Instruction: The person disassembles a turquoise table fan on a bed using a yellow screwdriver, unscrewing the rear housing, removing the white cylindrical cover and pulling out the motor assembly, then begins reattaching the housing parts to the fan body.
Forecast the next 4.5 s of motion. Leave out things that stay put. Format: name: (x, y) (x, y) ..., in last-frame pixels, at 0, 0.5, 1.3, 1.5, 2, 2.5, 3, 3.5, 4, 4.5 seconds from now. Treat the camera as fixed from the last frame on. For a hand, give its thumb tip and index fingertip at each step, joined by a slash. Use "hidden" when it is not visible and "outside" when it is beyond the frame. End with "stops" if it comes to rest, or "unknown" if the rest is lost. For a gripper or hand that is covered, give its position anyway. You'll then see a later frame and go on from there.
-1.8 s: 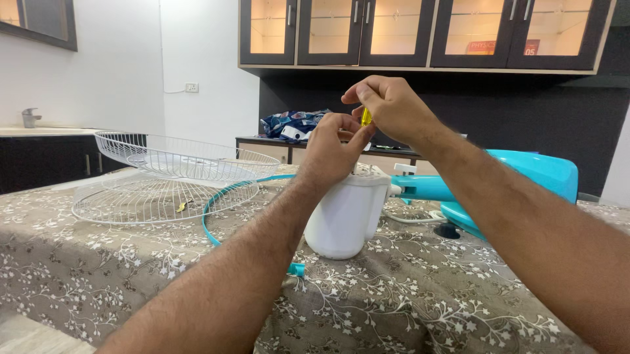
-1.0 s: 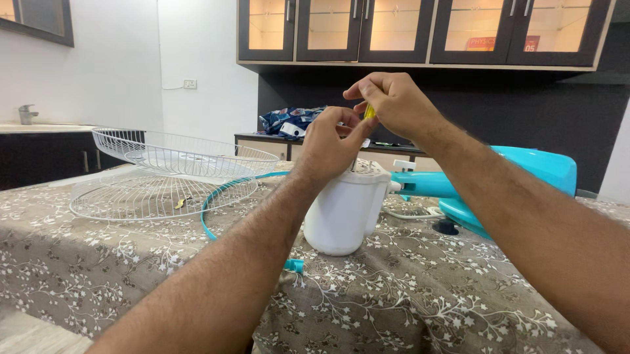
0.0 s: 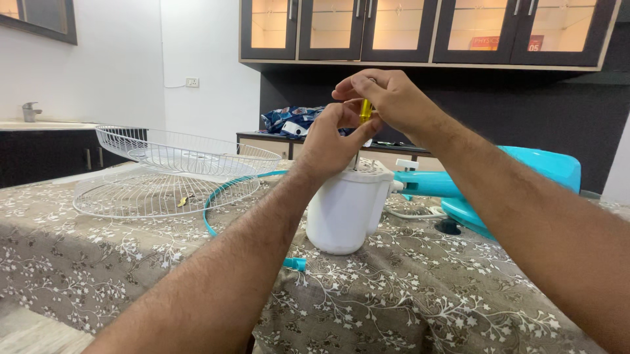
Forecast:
yellow screwdriver: (364, 117) (366, 117) (364, 121) (367, 119) (365, 121) (372, 119) (387, 125) (402, 138) (400, 135) (384, 122)
left hand: (376, 125)/(358, 130) (375, 124)/(365, 135) (376, 133)/(353, 138) (375, 125)/(375, 132) (374, 134)/(356, 134) (372, 124)/(364, 130) (348, 166)/(359, 166) (354, 167)/(358, 166) (370, 172)/(354, 161) (366, 194)/(331, 158)
right hand: (358, 80)/(342, 90) (359, 87)/(350, 89) (354, 89)/(354, 93) (358, 87)/(358, 92) (360, 86)/(356, 96) (362, 86)/(372, 110) (398, 95)/(398, 112) (423, 116)/(415, 130) (421, 121)/(415, 126) (399, 96)/(390, 101)

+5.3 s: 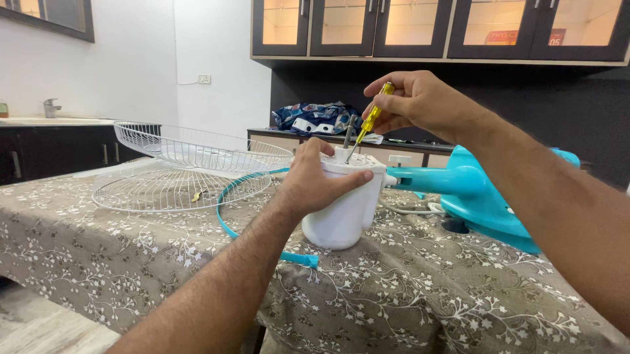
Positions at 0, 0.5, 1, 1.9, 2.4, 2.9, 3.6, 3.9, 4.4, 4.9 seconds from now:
left hand: (367, 177)/(328, 156) (368, 177)/(328, 156) (368, 174)/(328, 155) (362, 136)/(356, 140) (365, 136)/(354, 138) (369, 134)/(365, 140) (366, 136)/(358, 142) (362, 145)/(347, 152) (366, 138)/(361, 144) (364, 145)/(352, 154)
right hand: (374, 96)/(366, 94) (359, 91)/(363, 102) (352, 95)/(367, 100) (353, 87)/(364, 95) (350, 79)/(350, 82) (351, 90)/(353, 89) (346, 91)/(349, 85) (342, 90)/(348, 80) (342, 88)/(346, 84) (344, 85)/(344, 88)

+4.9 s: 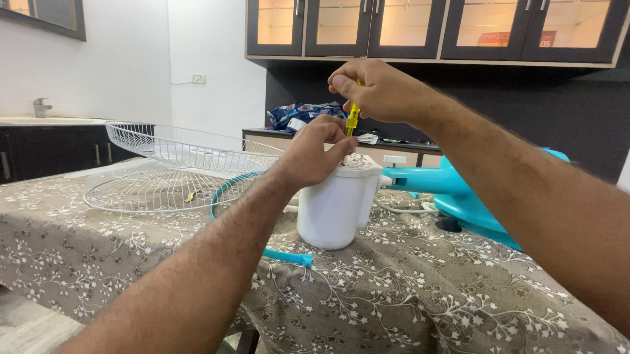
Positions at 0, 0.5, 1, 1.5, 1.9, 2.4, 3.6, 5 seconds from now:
yellow screwdriver: (352, 119) (353, 118) (368, 117) (369, 125) (367, 123) (365, 146) (373, 153) (373, 161)
left hand: (356, 143)/(344, 152) (356, 145)/(342, 155) (351, 178)/(347, 154) (353, 179)/(345, 161) (355, 180)/(346, 162) (351, 176)/(343, 161) stops
right hand: (336, 82)/(336, 85) (340, 85)/(343, 72) (363, 90)/(371, 97) (364, 108)/(368, 108) (358, 107)/(371, 115) (354, 144)/(365, 146) (370, 152)/(369, 152) (378, 162)/(374, 159)

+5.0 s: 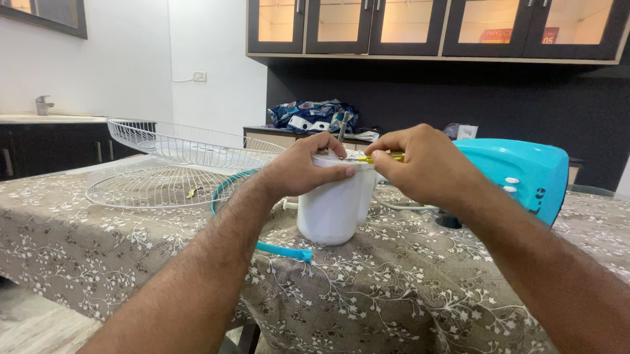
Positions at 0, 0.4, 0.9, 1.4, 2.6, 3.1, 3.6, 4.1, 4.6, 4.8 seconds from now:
yellow screwdriver: (374, 158) (376, 170) (395, 166) (403, 154) (383, 153) (393, 141) (384, 137) (420, 137) (464, 162) (465, 142)
left hand: (353, 173)/(342, 159) (349, 160)/(343, 158) (343, 154)/(334, 155) (339, 158)/(335, 159) (346, 160)/(343, 158) (348, 144)/(339, 147) (365, 144)/(352, 155) (360, 144)/(352, 143) (348, 138)/(329, 123) (347, 153)/(321, 147)
right hand: (379, 159)/(375, 157) (371, 165)/(364, 152) (405, 167)/(391, 159) (411, 155)/(400, 148) (390, 159)/(381, 146) (393, 153)/(376, 143) (359, 153)/(369, 146) (409, 155)/(411, 161) (461, 169)/(454, 163) (461, 142)/(469, 140)

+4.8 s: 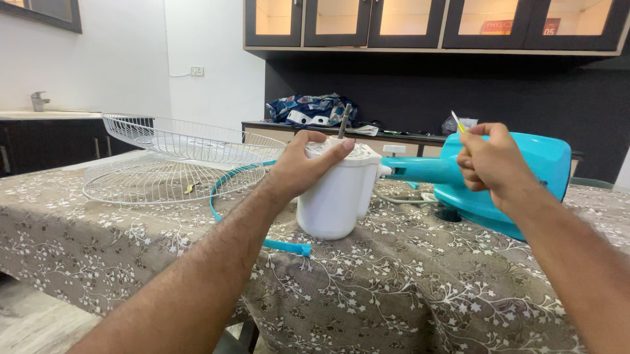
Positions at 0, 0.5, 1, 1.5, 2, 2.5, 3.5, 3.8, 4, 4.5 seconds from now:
yellow screwdriver: (466, 136) (381, 86) (343, 108) (342, 106) (338, 107) (327, 109) (317, 103) (320, 106) stops
left hand: (346, 147)/(320, 142) (353, 165)/(318, 141) (355, 166)/(320, 140) (356, 165)/(321, 141) (352, 165)/(322, 142) (338, 66)/(347, 68) (325, 61)/(327, 64) (320, 58)/(329, 66) (324, 61)/(327, 71) (335, 64)/(318, 71)
right hand: (461, 135)/(470, 133) (389, 63)/(379, 73) (344, 93)/(343, 87) (342, 88)/(339, 86) (337, 88)/(334, 94) (325, 96)/(322, 116) (317, 120)/(317, 132) (316, 120)/(317, 137) stops

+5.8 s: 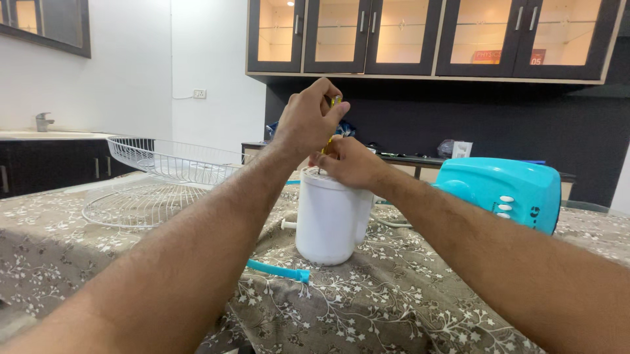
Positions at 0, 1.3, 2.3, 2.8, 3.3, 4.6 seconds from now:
left hand: (344, 109)/(334, 103) (325, 91)/(333, 96) (331, 99)/(319, 98) (329, 98)/(324, 104) (329, 94)/(329, 99) (335, 100)/(332, 99)
right hand: (310, 156)/(314, 163) (319, 139)/(312, 152) (314, 144)/(315, 162) stops

